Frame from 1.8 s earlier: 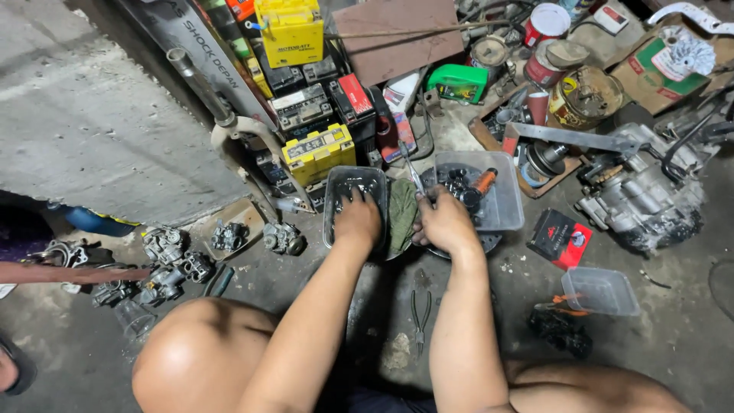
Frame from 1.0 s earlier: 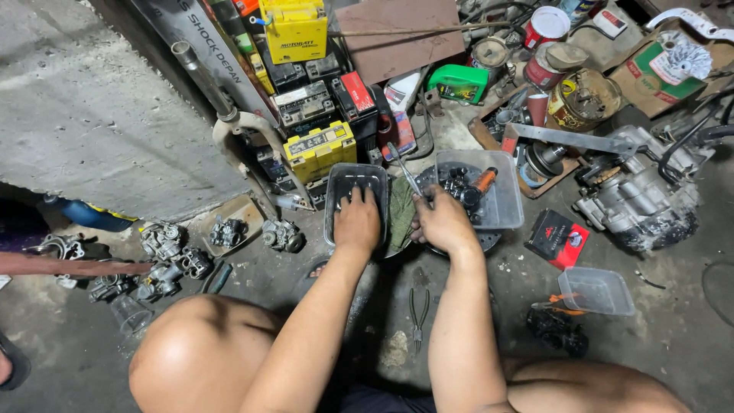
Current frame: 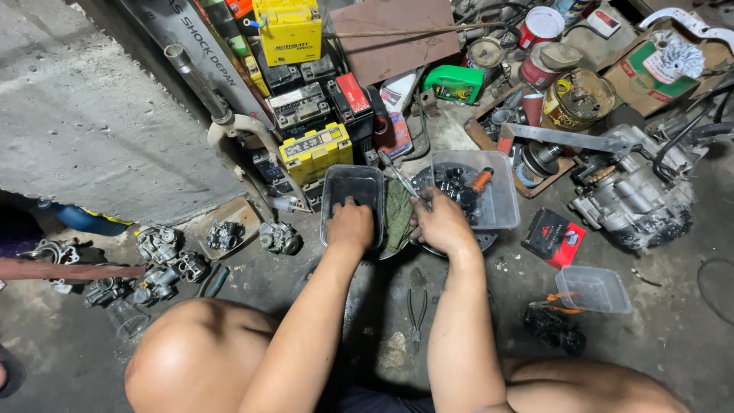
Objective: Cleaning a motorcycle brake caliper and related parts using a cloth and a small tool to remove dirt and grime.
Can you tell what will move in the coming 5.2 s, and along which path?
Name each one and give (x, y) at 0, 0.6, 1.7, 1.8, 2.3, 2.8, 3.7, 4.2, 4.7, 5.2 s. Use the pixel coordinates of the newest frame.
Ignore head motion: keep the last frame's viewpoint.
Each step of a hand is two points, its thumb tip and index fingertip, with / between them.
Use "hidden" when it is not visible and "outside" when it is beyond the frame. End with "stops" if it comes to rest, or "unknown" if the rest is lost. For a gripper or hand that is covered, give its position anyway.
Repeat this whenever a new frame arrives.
green-handled toothbrush: (406, 182) (406, 183) (405, 173) (400, 178) (396, 185) (396, 185) (385, 182) (386, 181) (392, 178) (392, 177)
left hand: (360, 224)/(361, 219) (358, 226)/(359, 226) (368, 167)/(367, 152) (367, 167)/(367, 157) (361, 165)/(360, 157) (356, 163)/(353, 156) (360, 162)/(353, 158) (356, 162)/(347, 159) (359, 163)/(350, 158) (366, 165)/(357, 160)
right hand: (413, 203)/(417, 205) (415, 204)/(417, 205) (424, 192)/(413, 190) (419, 194)/(408, 192) (416, 205)/(408, 206) (418, 203)/(412, 202) (404, 208)/(399, 206) (403, 206)/(399, 205) (410, 202)/(404, 203) (405, 197)/(399, 198)

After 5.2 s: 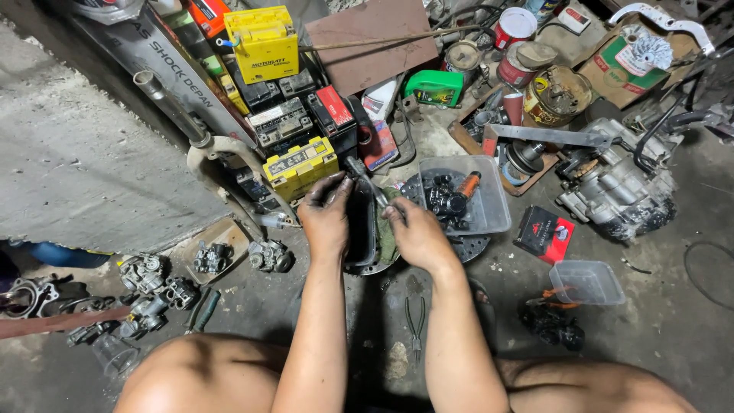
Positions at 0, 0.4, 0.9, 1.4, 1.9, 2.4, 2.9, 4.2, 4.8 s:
green-handled toothbrush: (376, 192) (377, 200) (372, 195) (376, 197) (376, 202) (370, 206) (373, 197) (371, 199) (372, 205)
small metal caliper pin: (349, 177) (337, 175) (338, 174) (347, 178) (324, 180) (331, 180) (348, 185) stops
left hand: (349, 181)/(339, 176) (334, 179)/(324, 175) (335, 178)/(326, 173) (347, 180)/(339, 177) (318, 182)/(312, 178) (334, 185)/(322, 174) (349, 190)/(345, 183) (342, 193)/(344, 188) (340, 194)/(340, 190)
right hand: (390, 210)/(384, 211) (393, 220)/(387, 221) (388, 213)/(382, 215) (393, 216)/(387, 218) (396, 222)/(391, 222) (396, 224)/(392, 224) (397, 218)/(389, 217) (394, 219)/(387, 217) (394, 228)/(384, 219)

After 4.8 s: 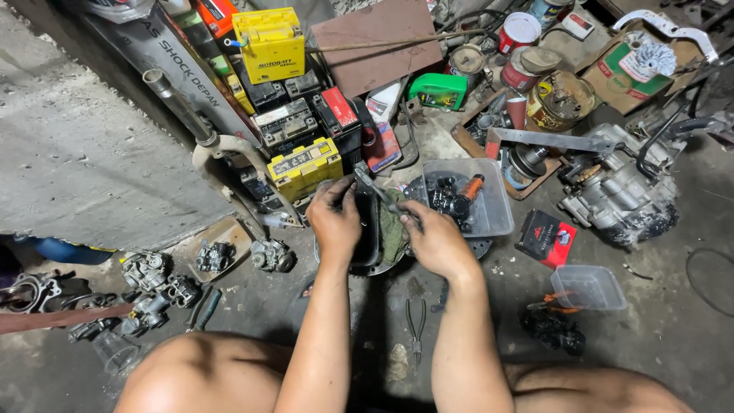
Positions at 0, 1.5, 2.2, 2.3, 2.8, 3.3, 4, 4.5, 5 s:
green-handled toothbrush: (384, 198) (384, 189) (396, 177) (395, 176) (394, 175) (394, 176) (391, 182) stops
small metal caliper pin: (356, 180) (366, 182) (382, 173) (382, 172) (377, 170) (372, 170) (371, 171) (367, 179) (366, 177)
left hand: (353, 187)/(353, 183) (366, 186)/(368, 182) (381, 179)/(382, 176) (378, 177)/(380, 174) (376, 178)/(377, 174) (372, 176)/(372, 174) (373, 178)/(374, 175) (370, 187)/(371, 179) (368, 184)/(368, 179)
right hand: (406, 222)/(396, 213) (397, 205)/(385, 198) (409, 193)/(393, 193) (405, 199)/(389, 200) (403, 195)/(388, 198) (401, 199)/(388, 200) (401, 204)/(386, 205) (397, 208)/(383, 208) (403, 208)/(391, 208)

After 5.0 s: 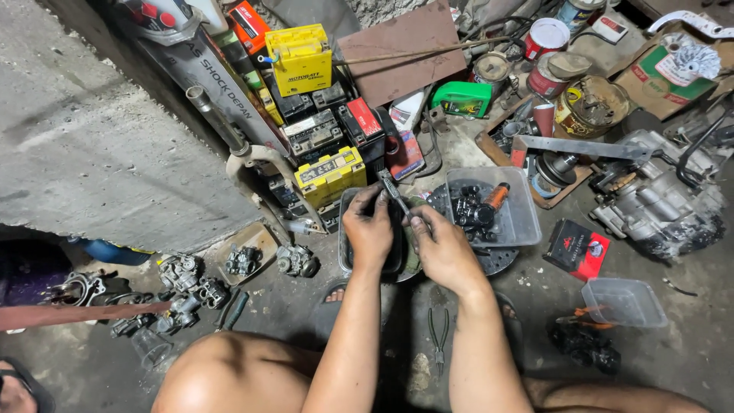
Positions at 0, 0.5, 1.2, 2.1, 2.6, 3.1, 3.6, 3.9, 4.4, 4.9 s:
green-handled toothbrush: (400, 202) (407, 196) (412, 191) (398, 227) (399, 239) (411, 260) stops
olive green cloth: (412, 259) (412, 259) (412, 259) (412, 259) (412, 259) (430, 217) (445, 216) (452, 191) (447, 198) (475, 187)
small metal caliper pin: (383, 189) (383, 185) (385, 179) (361, 177) (367, 184) (373, 188) (384, 186) (410, 194) hidden hidden
left hand: (385, 197)/(384, 191) (386, 191)/(385, 187) (385, 187)/(385, 183) (366, 180)/(358, 178) (370, 186)/(359, 180) (375, 189)/(370, 179) (382, 187)/(380, 178) (412, 199)/(409, 188) (408, 206)/(412, 194) (419, 193)/(411, 169)
right hand: (420, 221)/(407, 220) (419, 217)/(405, 217) (419, 212)/(404, 215) (397, 240)/(399, 223) (398, 240)/(407, 225) (410, 241)/(437, 228) (443, 208)/(449, 200) (437, 200)/(435, 186) (440, 199)/(443, 193) (455, 195)/(455, 182)

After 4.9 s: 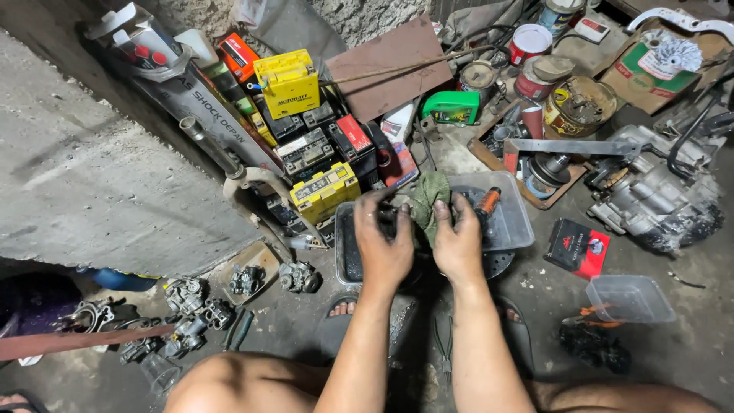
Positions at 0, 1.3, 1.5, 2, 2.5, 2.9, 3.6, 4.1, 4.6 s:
olive green cloth: (427, 204) (416, 211) (409, 214) (414, 214) (409, 215) (404, 206) (413, 206) (424, 221) (421, 220)
small metal caliper pin: hidden hidden hidden hidden hidden (414, 211) (454, 190) (425, 206) (425, 211)
left hand: (404, 209)/(395, 187) (414, 210)/(404, 202) (406, 208)/(400, 201) (413, 208)/(400, 206) (401, 208)/(404, 201) (392, 205)/(402, 194) (399, 204)/(402, 195) (427, 215)/(420, 203) (422, 213)/(416, 207)
right hand: (442, 209)/(441, 197) (420, 212)/(422, 203) (414, 214)/(419, 204) (414, 217)/(422, 208) (415, 221)/(416, 212) (415, 226)/(414, 208) (452, 198)/(451, 194) (431, 216)/(433, 204) (430, 224)/(438, 206)

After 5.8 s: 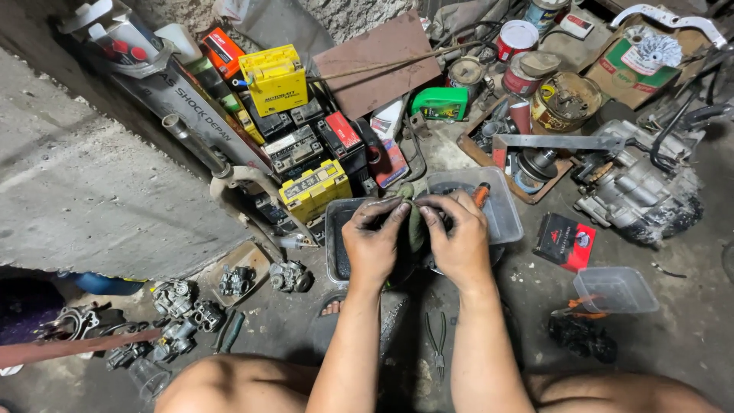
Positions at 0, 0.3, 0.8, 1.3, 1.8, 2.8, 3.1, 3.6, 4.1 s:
olive green cloth: (412, 220) (413, 220) (414, 217) (409, 215) (405, 209) (410, 202) (408, 206) stops
left hand: (407, 209)/(399, 204) (406, 207)/(396, 206) (406, 204)/(402, 202) (400, 202)/(395, 200) (417, 211)/(413, 197) (402, 203)/(401, 203) (406, 207)/(403, 203) (405, 206)/(407, 200) (414, 207)/(401, 192)
right hand: (423, 210)/(416, 203) (423, 206)/(416, 201) (421, 209)/(415, 201) (425, 204)/(419, 199) (420, 208)/(415, 204) (434, 213)/(424, 197) (414, 231)/(422, 203) (415, 224)/(416, 204) (418, 216)/(418, 201)

